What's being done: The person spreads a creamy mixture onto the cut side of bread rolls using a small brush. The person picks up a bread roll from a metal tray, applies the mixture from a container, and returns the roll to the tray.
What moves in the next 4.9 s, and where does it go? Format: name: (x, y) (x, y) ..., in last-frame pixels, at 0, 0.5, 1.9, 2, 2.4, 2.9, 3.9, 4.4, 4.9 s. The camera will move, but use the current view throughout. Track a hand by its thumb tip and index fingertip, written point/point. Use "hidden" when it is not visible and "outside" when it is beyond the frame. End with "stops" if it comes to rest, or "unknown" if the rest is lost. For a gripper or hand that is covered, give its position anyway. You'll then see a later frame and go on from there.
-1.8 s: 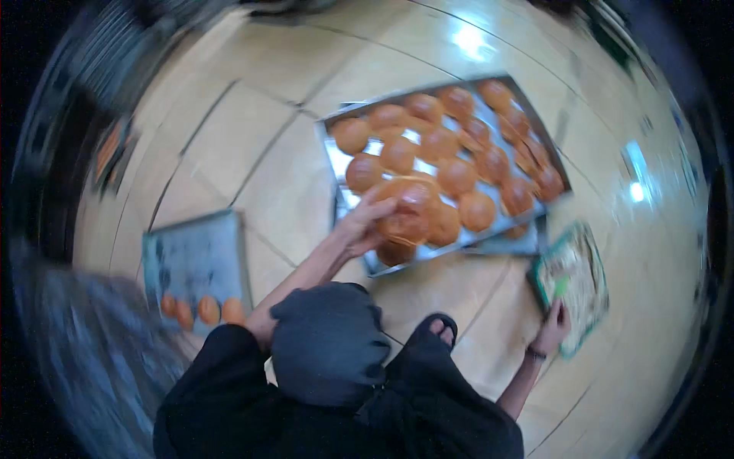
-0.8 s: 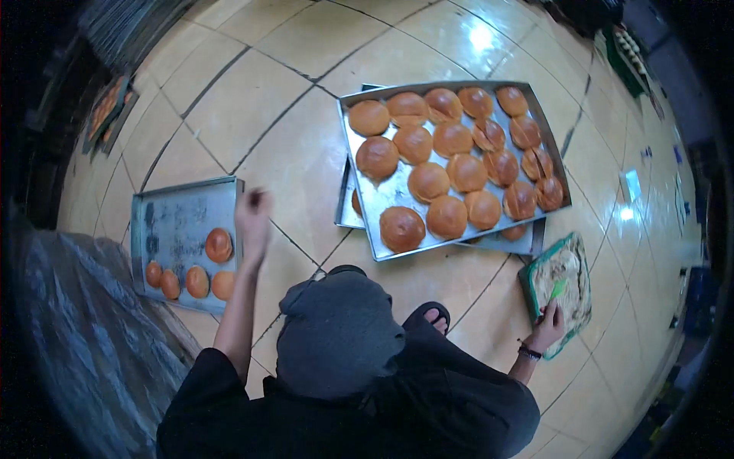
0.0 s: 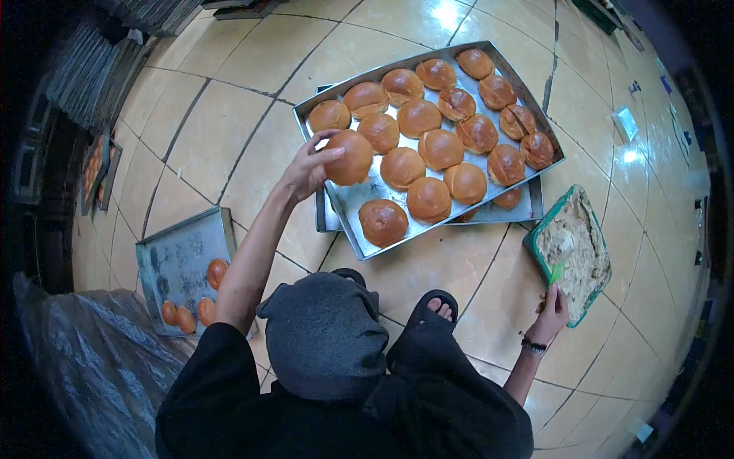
green plastic brush: (556, 273) (550, 262) (462, 219) (463, 217) (504, 222) (582, 252) (571, 212) (480, 213) (474, 214)
golden bread roll: (347, 157) (365, 167) (426, 201) (421, 196) (354, 167) (352, 177) stops
golden bread roll: (329, 117) (329, 117) (329, 117) (329, 117) (329, 117) (327, 121) (373, 158) (434, 197) (405, 197)
left hand: (347, 155)/(338, 138) (369, 169)/(384, 151) (438, 203)/(430, 187) (432, 197)/(424, 183) (364, 154)/(352, 149) (332, 106)/(332, 105) (362, 153)/(370, 145) (427, 207)/(436, 173) (416, 212)/(407, 174)
right hand: (553, 285)/(549, 284) (545, 276)/(540, 275) (476, 235)/(478, 238) (480, 235)/(483, 236) (520, 244)/(523, 242) (582, 256)/(583, 260) (573, 229)/(571, 230) (500, 233)/(502, 233) (498, 236)/(500, 232)

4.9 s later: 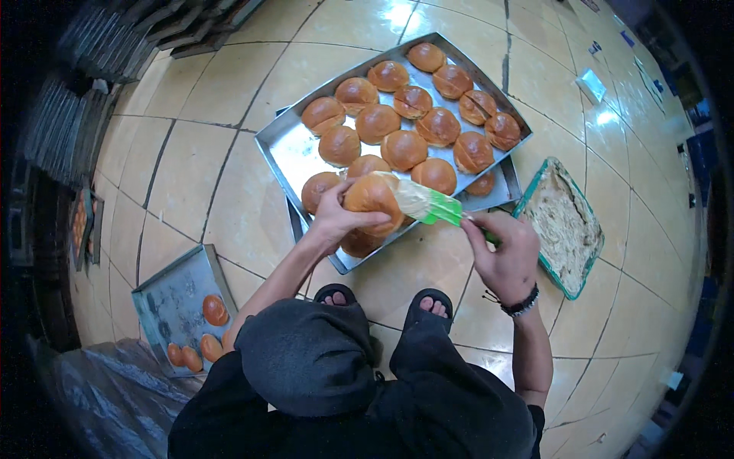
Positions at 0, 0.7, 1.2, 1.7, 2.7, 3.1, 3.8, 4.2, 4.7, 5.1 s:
green plastic brush: (443, 209) (526, 217) (551, 216) (544, 193) (537, 211) (526, 205) (453, 215) (475, 202) (502, 214) (500, 216)
golden bread roll: (374, 204) (295, 155) stops
golden bread roll: (339, 146) (344, 146) (311, 134) (293, 172) (376, 208) (406, 200) (414, 206) (373, 182) (339, 154) (332, 153)
left hand: (386, 217)/(373, 181) (336, 156)/(348, 131) (318, 151)/(317, 120) (288, 164)/(297, 151) (351, 187)/(375, 186) (380, 180)/(411, 182) (422, 199)/(418, 192) (378, 165)/(379, 163) (344, 143)/(339, 138) (331, 109)/(311, 113)
right hand: (470, 226)/(472, 222) (540, 231)/(544, 231) (560, 218)/(563, 222) (549, 205)/(550, 208) (544, 221)/(544, 223) (540, 224)/(538, 221) (466, 225)/(470, 227) (501, 218)/(504, 216) (522, 231)/(525, 229) (522, 234)/(523, 236)

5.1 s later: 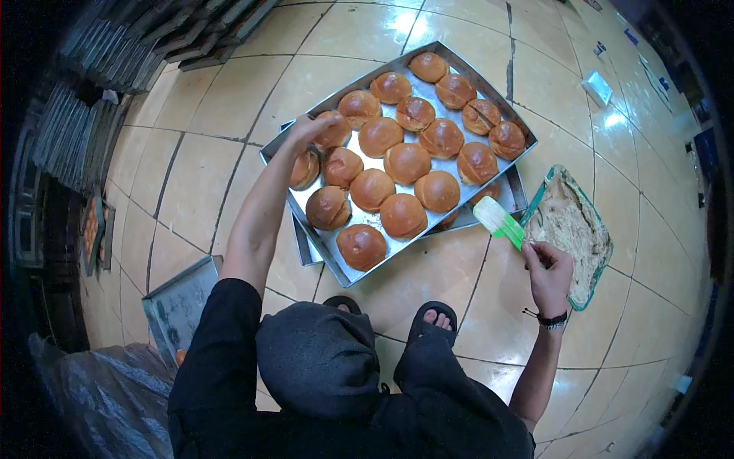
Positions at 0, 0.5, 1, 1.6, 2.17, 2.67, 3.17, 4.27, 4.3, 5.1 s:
green plastic brush: (510, 229) (587, 217) (560, 207) (525, 206) (451, 218) (527, 198) (563, 216) (574, 209) (576, 210) (496, 215)
golden bread roll: (331, 130) (312, 115) (352, 182) (409, 201) (418, 213) (322, 131) (336, 131) stops
golden bread roll: (437, 190) (437, 190) (437, 190) (437, 190) (437, 190) (437, 190) (450, 195) (451, 187) (457, 191) (466, 208)
left hand: (343, 122)/(324, 125) (307, 108)/(319, 104) (321, 173)/(338, 162) (375, 189)/(400, 180) (424, 218)/(422, 198) (329, 123)/(334, 128) (441, 206)/(465, 180) (419, 162)/(437, 165) (423, 164)/(441, 167) (466, 198)/(464, 193)
right hand: (531, 248)/(533, 250) (598, 232)/(598, 235) (567, 216)/(569, 219) (539, 223)/(539, 220) (469, 228)/(475, 229) (550, 220)/(551, 217) (575, 229)/(577, 231) (577, 221)/(575, 225) (579, 223)/(576, 226) (510, 223)/(514, 228)

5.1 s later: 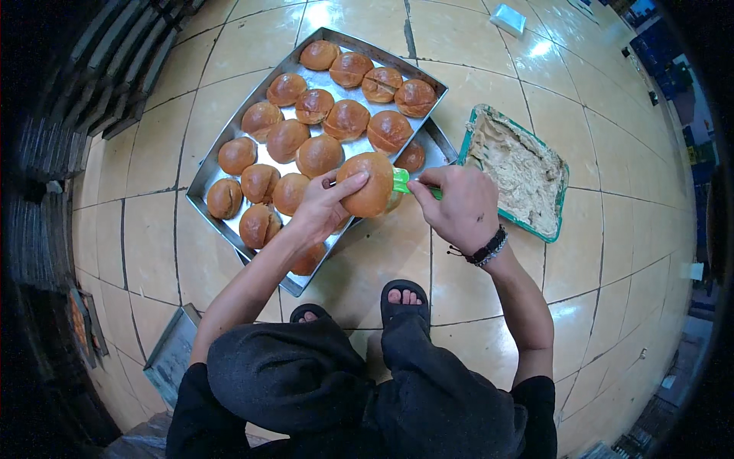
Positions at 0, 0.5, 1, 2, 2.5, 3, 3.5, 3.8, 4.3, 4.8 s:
green plastic brush: (401, 181) (445, 155) (528, 154) (500, 139) (395, 174) (389, 185) (475, 143) (528, 170) (484, 172) (501, 164)
golden bread roll: (368, 185) (346, 161) (362, 169) stops
golden bread roll: (319, 156) (319, 156) (322, 155) (306, 165) (348, 184) (344, 193) (316, 155) stops
golden bread roll: (288, 140) (288, 140) (288, 140) (288, 140) (288, 140) (288, 140) (279, 136) (283, 145) (274, 150) (259, 128)
left hand: (363, 176)/(368, 170) (346, 155)/(342, 157) (323, 176)/(334, 131) (267, 153)/(284, 146) (313, 168)/(341, 162) (333, 171)/(336, 172) (296, 125)/(272, 124) (295, 133)/(281, 124) (277, 148)/(275, 127) (270, 128)/(271, 110)
right hand: (418, 185)/(427, 187) (471, 165)/(477, 166) (537, 155)/(543, 160) (506, 151)/(506, 157) (417, 180)/(425, 179) (413, 187)/(423, 187) (502, 159)/(509, 162) (537, 173)/(546, 175) (494, 178)/(501, 183) (512, 176)/(512, 185)

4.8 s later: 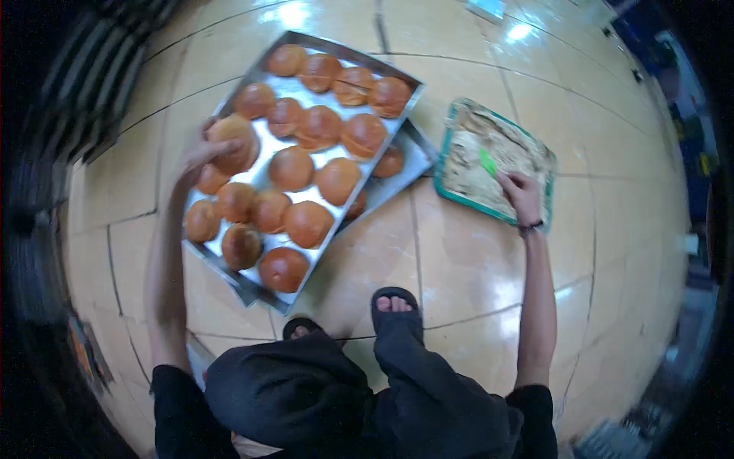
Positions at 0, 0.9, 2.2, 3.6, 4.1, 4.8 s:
green plastic brush: (487, 163) (408, 182) (353, 216) (489, 146) (463, 129) (474, 164)
golden bread roll: (232, 143) (259, 208) (316, 220) (261, 157) stops
golden bread roll: (235, 130) (235, 130) (235, 130) (228, 124) (203, 169) (273, 210)
left hand: (242, 144)/(243, 123) (250, 209)/(258, 190) (313, 217)/(309, 202) (227, 145)/(219, 125) (168, 174)/(188, 157) (219, 209)/(252, 189)
right hand: (500, 175)/(501, 184) (432, 199)/(434, 197) (372, 219)/(382, 214) (500, 155)/(506, 162) (488, 119)/(489, 121) (492, 169)/(493, 171)

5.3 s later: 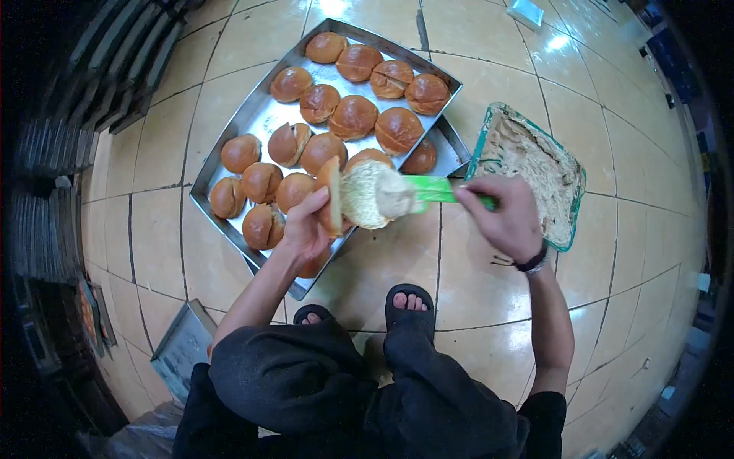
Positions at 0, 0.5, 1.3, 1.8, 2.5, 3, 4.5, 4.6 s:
green plastic brush: (431, 189) (390, 206) (495, 177) (475, 175) (520, 190) (501, 173) (538, 161) (529, 172)
golden bread roll: (323, 154) (323, 154) (323, 154) (324, 157) (336, 164) stops
golden bread roll: (358, 195) (353, 206) (269, 113) stops
golden bread roll: (398, 130) (398, 130) (398, 130) (398, 130) (399, 132) (352, 116) (411, 115) (411, 115)
left hand: (319, 190)/(344, 176) (359, 209)/(353, 193) (310, 136)/(275, 126) (340, 141)/(328, 134) (389, 148)/(418, 113) (347, 111)/(350, 106) (368, 125)/(377, 85) (358, 134)/(382, 94)
right hand: (465, 192)/(469, 191) (418, 205)/(428, 209) (517, 189)/(522, 191) (501, 187)/(505, 189) (529, 190)/(538, 195) (513, 184)/(516, 188) (550, 174)/(556, 179) (546, 178)/(551, 184)

